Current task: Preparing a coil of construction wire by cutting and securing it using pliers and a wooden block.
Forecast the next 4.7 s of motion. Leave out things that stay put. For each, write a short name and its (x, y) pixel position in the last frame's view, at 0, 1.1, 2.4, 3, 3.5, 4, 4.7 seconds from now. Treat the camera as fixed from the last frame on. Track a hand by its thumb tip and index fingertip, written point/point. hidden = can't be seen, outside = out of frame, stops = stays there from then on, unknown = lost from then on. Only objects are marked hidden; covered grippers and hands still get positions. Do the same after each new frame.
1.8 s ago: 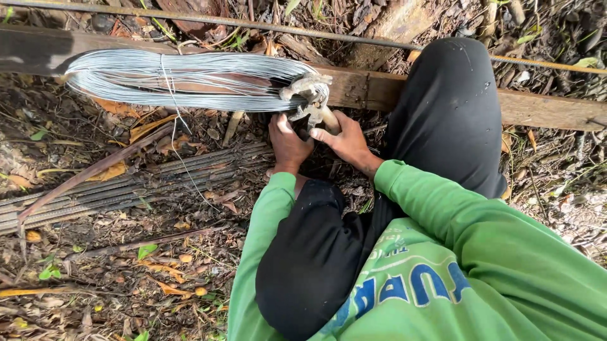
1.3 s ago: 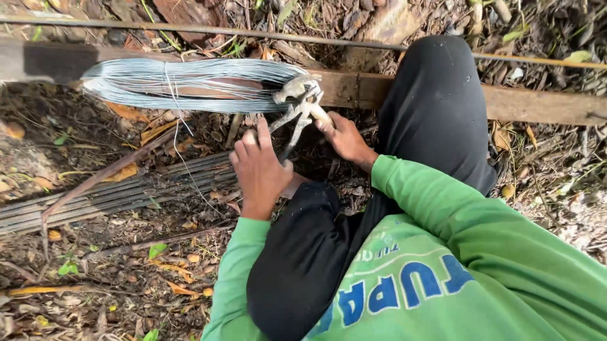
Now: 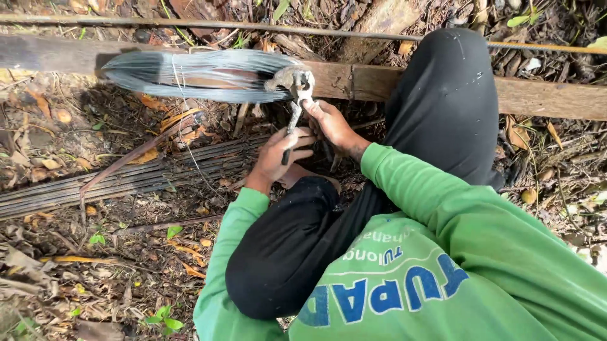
metal pliers with dark handles: (298, 110) (304, 109) (309, 120) (319, 122) (325, 119) (323, 113) (326, 108)
claw hammer with wooden handle: (316, 118) (313, 132) (279, 114) (242, 149) (265, 128) (251, 105) (266, 101)
left hand: (293, 134)/(302, 128) (311, 151)/(284, 114) (289, 121)/(290, 113) (232, 159)/(259, 136) (284, 133)/(271, 128) (228, 69)/(226, 72) (221, 70)/(202, 71)
right hand: (306, 102)/(306, 115) (312, 108)/(302, 99) (308, 139)/(304, 136) (321, 139)/(330, 126) (330, 140)/(334, 101) (342, 131)/(329, 87) (337, 125)/(335, 84)

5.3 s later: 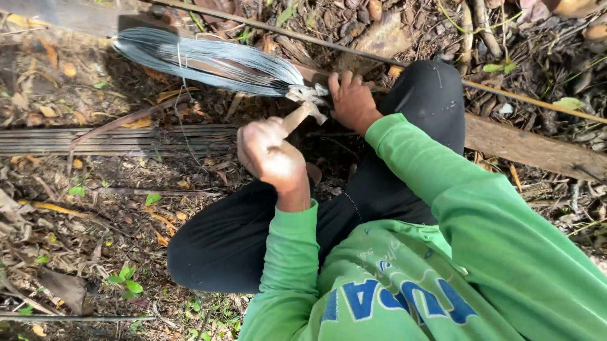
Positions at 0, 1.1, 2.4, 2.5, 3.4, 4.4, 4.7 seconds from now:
coil of galvanized wire: (209, 63) (209, 63) (209, 63) (209, 63) (209, 63) (209, 63) (174, 62)
metal pliers with dark handles: (321, 96) (319, 86) (258, 107) stops
claw hammer with wooden handle: (292, 121) (272, 95) (279, 101) (285, 100) (284, 95) (152, 134) (155, 151)
left hand: (249, 129)/(267, 144) (241, 111)/(259, 123) (310, 119)/(296, 123) (308, 116)/(298, 121) (353, 163)/(346, 152) (161, 129)/(161, 123) (162, 148)/(158, 151)
right hand: (332, 114)/(336, 74) (337, 106)/(336, 70) (302, 174)/(285, 166) (301, 175)/(285, 165) (288, 138)/(299, 133) (209, 176)/(179, 178) (219, 104)/(177, 45)

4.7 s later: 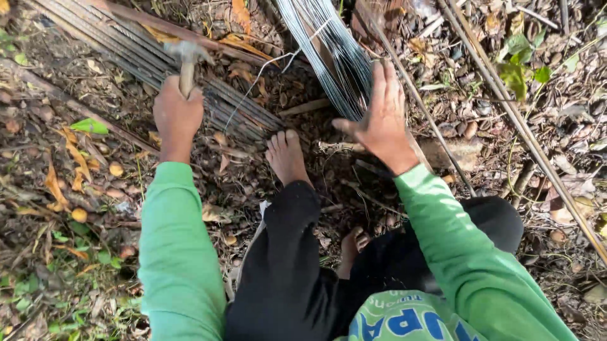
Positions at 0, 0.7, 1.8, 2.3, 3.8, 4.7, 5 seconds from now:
coil of galvanized wire: (332, 52) (311, 23) (253, 85) (260, 87) (276, 107) (318, 121) (310, 121)
claw hammer with wooden handle: (186, 81) (186, 96) stops
left hand: (198, 86)/(187, 83) outside (239, 57)/(237, 36) (263, 61)/(237, 27) (277, 76)/(266, 47) (287, 130)/(290, 121) (278, 129)/(278, 126)
right hand: (336, 123)/(379, 62) (338, 92)/(352, 22) (269, 143)/(296, 88) (268, 116)/(285, 82) (273, 138)/(271, 113) (303, 135)/(307, 126) (299, 136)/(305, 111)

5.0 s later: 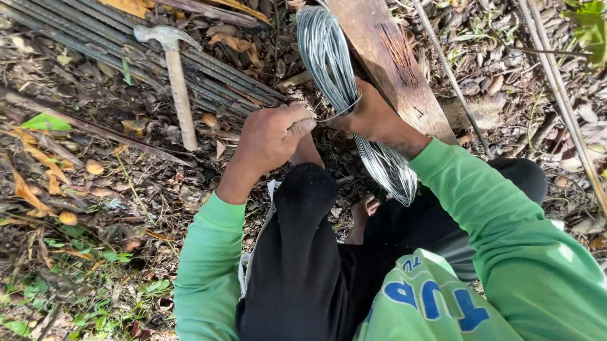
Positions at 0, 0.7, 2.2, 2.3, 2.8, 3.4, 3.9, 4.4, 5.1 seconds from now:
coil of galvanized wire: (351, 109) (515, 109) (496, 69) (494, 82) (592, 127) (544, 141) (569, 132) outside outside
metal pliers with dark handles: (416, 147) (416, 147) (263, 92) (259, 81) (273, 218) outside outside outside outside
left hand: (315, 124)/(311, 118) (294, 91)/(292, 79) (256, 87)/(262, 76) (269, 85)/(258, 69) (257, 231)/(249, 186) outside (273, 319)/(277, 299) outside (401, 329)/(457, 304)
right hand: (330, 124)/(331, 91) (483, 86)/(502, 66) (476, 68)/(477, 59) (468, 75)/(474, 68) (531, 125)/(547, 110) (492, 137)/(505, 133) (517, 124)/(539, 115) (556, 188)/(597, 182) (552, 213)/outside

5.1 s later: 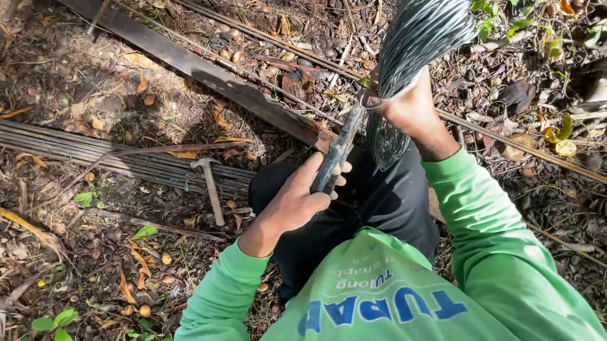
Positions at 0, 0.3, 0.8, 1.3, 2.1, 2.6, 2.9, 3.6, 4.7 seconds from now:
coil of galvanized wire: (403, 81) (400, 90) (381, 102) (382, 106) (369, 112) (378, 95) (377, 90) (388, 92) (390, 91)
metal pliers with dark handles: (338, 150) (333, 146) (325, 127) (325, 126) (309, 149) (322, 113) (322, 116) (332, 125) (340, 153)
left hand: (325, 198)/(344, 163) (319, 190)/(333, 161) (299, 143)/(299, 104) (287, 139)/(300, 113) (287, 195)/(291, 153) (273, 129)/(294, 108) (290, 130)/(294, 97) (307, 155)/(291, 133) (317, 166)/(323, 176)
right hand: (365, 99)/(385, 66) (360, 107)/(372, 84) (361, 113)/(362, 92) (358, 105)/(361, 97) (345, 115)/(348, 97) (353, 101)/(359, 84) (359, 90)/(364, 70) (372, 95)/(374, 79) (376, 105)/(381, 98)

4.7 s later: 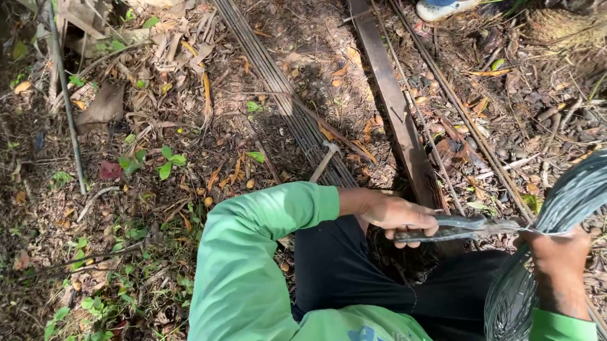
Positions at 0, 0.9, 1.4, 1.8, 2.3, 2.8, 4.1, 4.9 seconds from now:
coil of galvanized wire: (550, 227) (529, 229) (525, 226) (519, 219) (542, 243) (550, 253) (533, 236) (501, 228)
metal pliers with dark handles: (460, 228) (462, 204) (455, 212) (448, 221) (451, 257) (477, 273) (477, 233) (449, 223)
left hand: (432, 220)/(426, 233) (419, 218)/(430, 180) (411, 220)/(442, 188) (404, 228)/(421, 221) (413, 272)/(433, 262) (444, 290)/(457, 282) (428, 247)/(438, 249) (415, 232)/(425, 205)
right hand: (524, 228)/(535, 226) (510, 220)/(539, 195) (504, 220)/(529, 198) (505, 217)/(530, 198) (524, 224)/(543, 207) (537, 221)/(560, 215) (518, 228)/(542, 213) (493, 236)/(511, 212)

